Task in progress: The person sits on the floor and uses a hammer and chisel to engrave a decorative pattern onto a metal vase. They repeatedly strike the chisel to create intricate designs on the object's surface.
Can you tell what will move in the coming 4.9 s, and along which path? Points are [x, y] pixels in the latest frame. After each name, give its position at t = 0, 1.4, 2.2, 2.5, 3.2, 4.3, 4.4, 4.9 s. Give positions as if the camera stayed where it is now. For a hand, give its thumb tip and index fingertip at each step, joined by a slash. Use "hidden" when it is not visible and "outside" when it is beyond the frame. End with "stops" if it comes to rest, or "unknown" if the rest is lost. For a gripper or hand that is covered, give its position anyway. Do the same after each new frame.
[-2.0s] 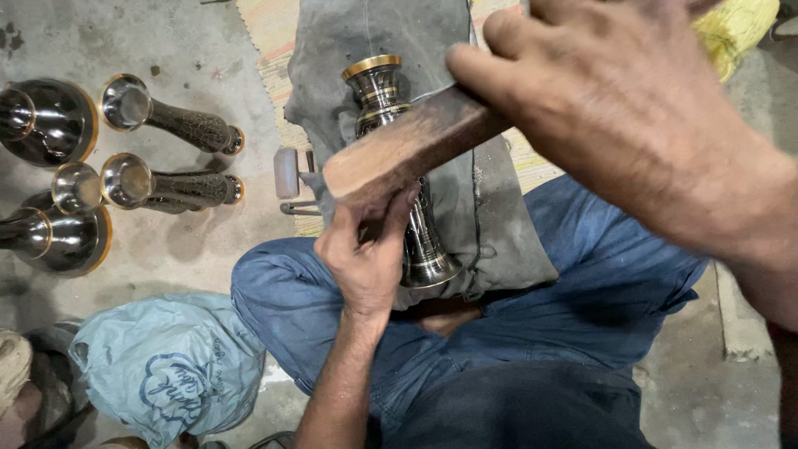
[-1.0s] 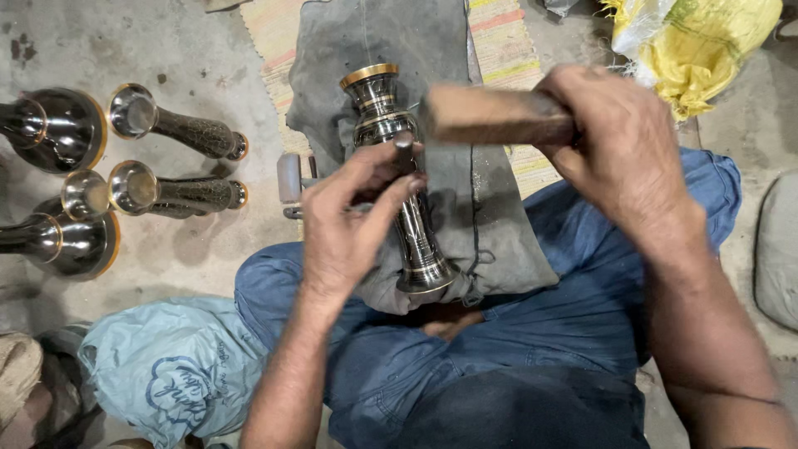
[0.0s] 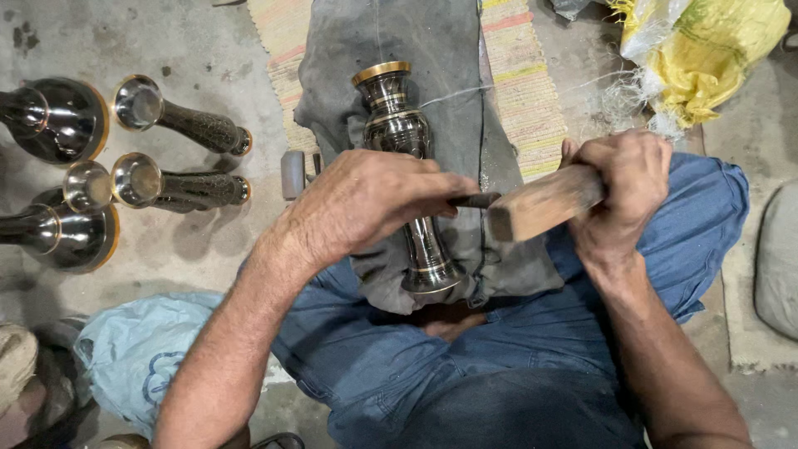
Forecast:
wooden mallet stick: [567, 195] [375, 96] [369, 135] [386, 138] [446, 118] [571, 166] [576, 164] [646, 207]
metal chisel: [461, 201] [377, 195] [381, 194] [383, 201] hidden [452, 182] [458, 183] [469, 218]
left hand: [448, 214]/[470, 188] [397, 196]/[375, 194] [402, 190]/[390, 211] [405, 194]/[386, 198] [418, 191]/[396, 174] [441, 205]/[458, 163] [443, 206]/[460, 164] [423, 222]/[463, 202]
right hand: [555, 148]/[581, 156] [410, 76]/[415, 48] [436, 70]/[418, 57] [441, 83]/[415, 51] [497, 89]/[486, 53] [558, 137]/[586, 138] [570, 137]/[594, 138] [587, 141]/[616, 143]

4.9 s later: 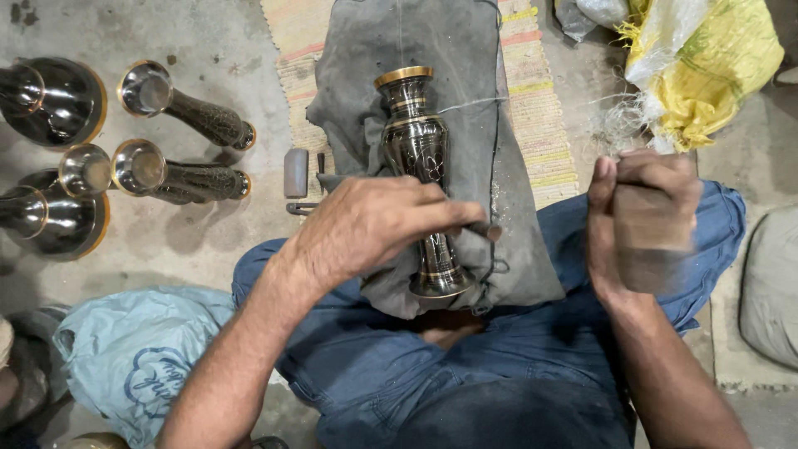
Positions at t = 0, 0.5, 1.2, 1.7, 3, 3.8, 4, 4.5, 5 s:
wooden mallet stick: [651, 224] [556, 235] [446, 96] [587, 142] [527, 113] [585, 183] [585, 190] [461, 102] [455, 88]
metal chisel: [476, 226] [459, 200] [432, 159] [479, 173] [423, 169] [478, 198] [478, 206] [371, 153] [441, 155]
left hand: [430, 228]/[472, 210] [422, 242]/[465, 230] [437, 187]/[429, 149] [467, 194]/[484, 155] [433, 186]/[420, 149] [460, 215]/[487, 179] [452, 219]/[483, 187] [391, 173]/[378, 139] [443, 187]/[433, 145]
right hand: [596, 157]/[624, 161] [529, 171]/[545, 182] [436, 149]/[453, 56] [569, 163]/[598, 131] [553, 122]/[579, 80] [569, 164]/[590, 167] [559, 170]/[588, 169] [439, 157]/[478, 63] [437, 137]/[465, 66]

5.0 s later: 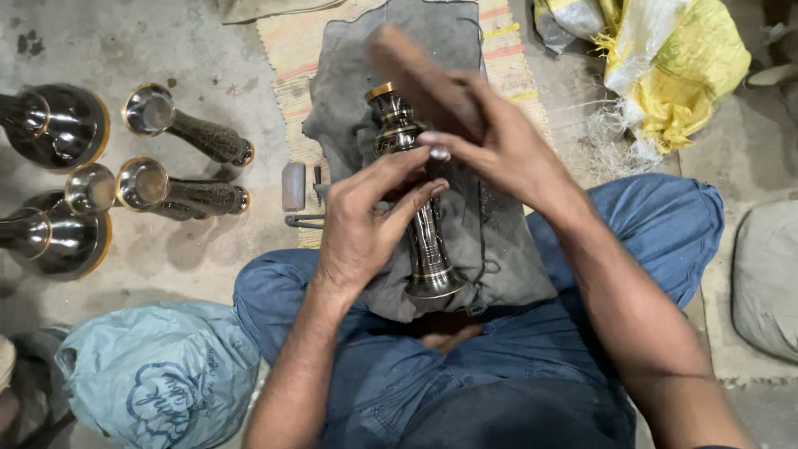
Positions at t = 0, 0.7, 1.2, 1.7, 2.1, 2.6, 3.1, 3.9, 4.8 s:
wooden mallet stick: [443, 100] [517, 127] [435, 88] [517, 98] [593, 132] [543, 204] [408, 105] [497, 135] [460, 133]
metal chisel: [431, 162] [427, 179] [394, 179] [433, 170] [457, 186] [455, 217] [369, 179] hidden hidden
left hand: [435, 192]/[423, 153] [439, 192]/[428, 163] [414, 194]/[389, 179] [438, 197]/[426, 162] [454, 210]/[455, 172] [443, 227]/[471, 197] [389, 193]/[366, 164] [430, 190]/[420, 167] [415, 202]/[392, 199]
right hand: [428, 145]/[451, 78] [551, 134]/[553, 97] [477, 93]/[493, 61] [527, 140]/[549, 97] [546, 160]/[573, 153] [535, 172]/[559, 172] [405, 163]/[420, 50] [528, 137]/[536, 101] [496, 117]/[496, 85]

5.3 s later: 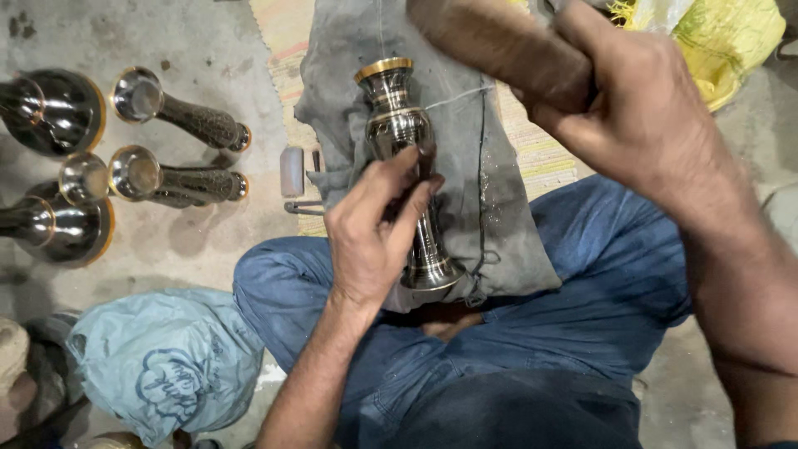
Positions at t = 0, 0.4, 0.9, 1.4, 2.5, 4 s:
wooden mallet stick: [524, 55] [513, 107] [556, 165] [608, 186] [472, 98] [515, 128]
metal chisel: [410, 167] [437, 161] [476, 180] [493, 203] [402, 174] [425, 179]
left hand: [428, 186]/[412, 152] [444, 184]/[430, 148] [464, 202]/[479, 164] [465, 216]/[490, 189] [420, 189]/[416, 167] [436, 195]/[428, 156]
right hand: [534, 98]/[556, 59] [540, 132]/[562, 104] [537, 163]/[552, 153] [543, 159]/[568, 158] [505, 103]/[513, 56] [542, 130]/[560, 103]

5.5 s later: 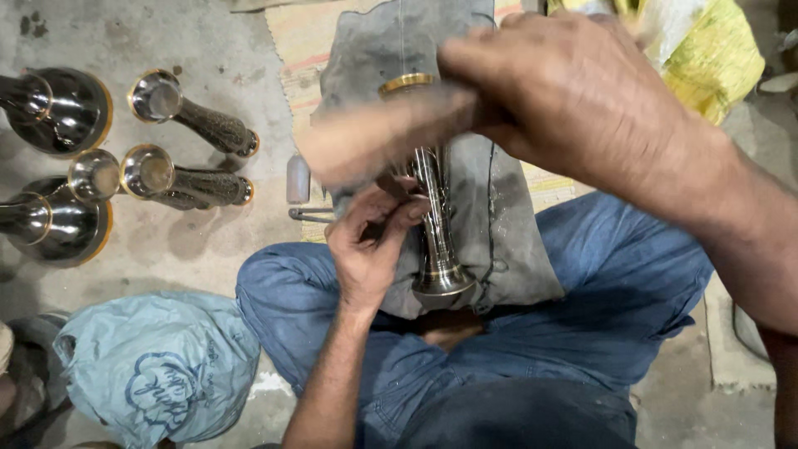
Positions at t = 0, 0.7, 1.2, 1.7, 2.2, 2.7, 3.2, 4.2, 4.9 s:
wooden mallet stick: [424, 122] [417, 82] [447, 23] [404, 13] [482, 37] [569, 12] [549, 106] [551, 191] [495, 119]
metal chisel: [397, 190] [337, 186] [372, 114] [374, 121] [395, 109] [421, 99] [458, 119] [468, 186] [370, 123]
left hand: [413, 209]/[403, 197] [359, 185]/[342, 172] [398, 127]/[376, 108] [401, 130]/[376, 118] [418, 127]/[396, 111] [427, 127]/[415, 83] [453, 141]/[459, 95] [417, 174]/[467, 159] [395, 133]/[369, 105]
right hand: [473, 114]/[469, 71] [396, 150]/[423, 54] [453, 74]/[473, 20] outside [530, 26]/outside [557, 51]/[570, 8] [564, 118]/[591, 103] [557, 139]/[582, 146] [525, 122]/[528, 100]

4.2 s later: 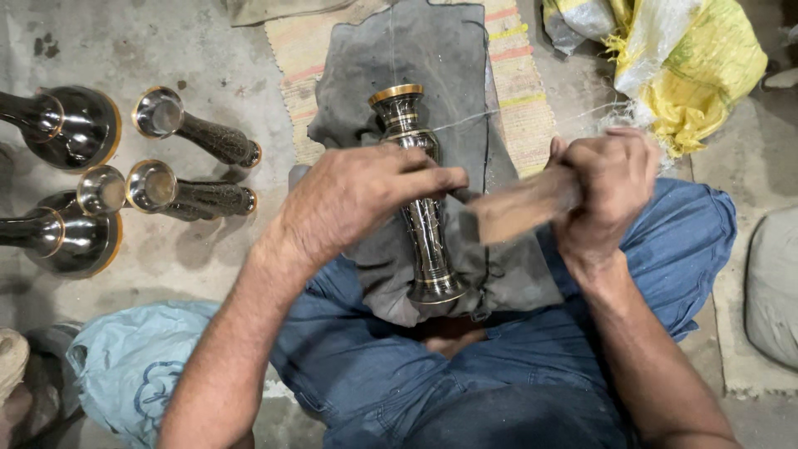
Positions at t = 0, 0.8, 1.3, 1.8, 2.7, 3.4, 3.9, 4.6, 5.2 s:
wooden mallet stick: [546, 197] [490, 126] hidden hidden [547, 109] [587, 164] [537, 198] [457, 48] [459, 59]
metal chisel: [461, 193] [364, 134] [361, 143] [376, 134] [458, 128] [476, 167] [453, 192] [374, 147] [390, 134]
left hand: [411, 183]/[460, 167] [388, 143]/[363, 117] [389, 147]/[368, 151] [398, 144]/[373, 127] [454, 154]/[460, 110] [454, 180]/[480, 158] [418, 197]/[459, 177] [399, 156]/[360, 135] [409, 151]/[380, 125]
right hand: [551, 145]/[576, 152] [519, 128]/[522, 106] unknown

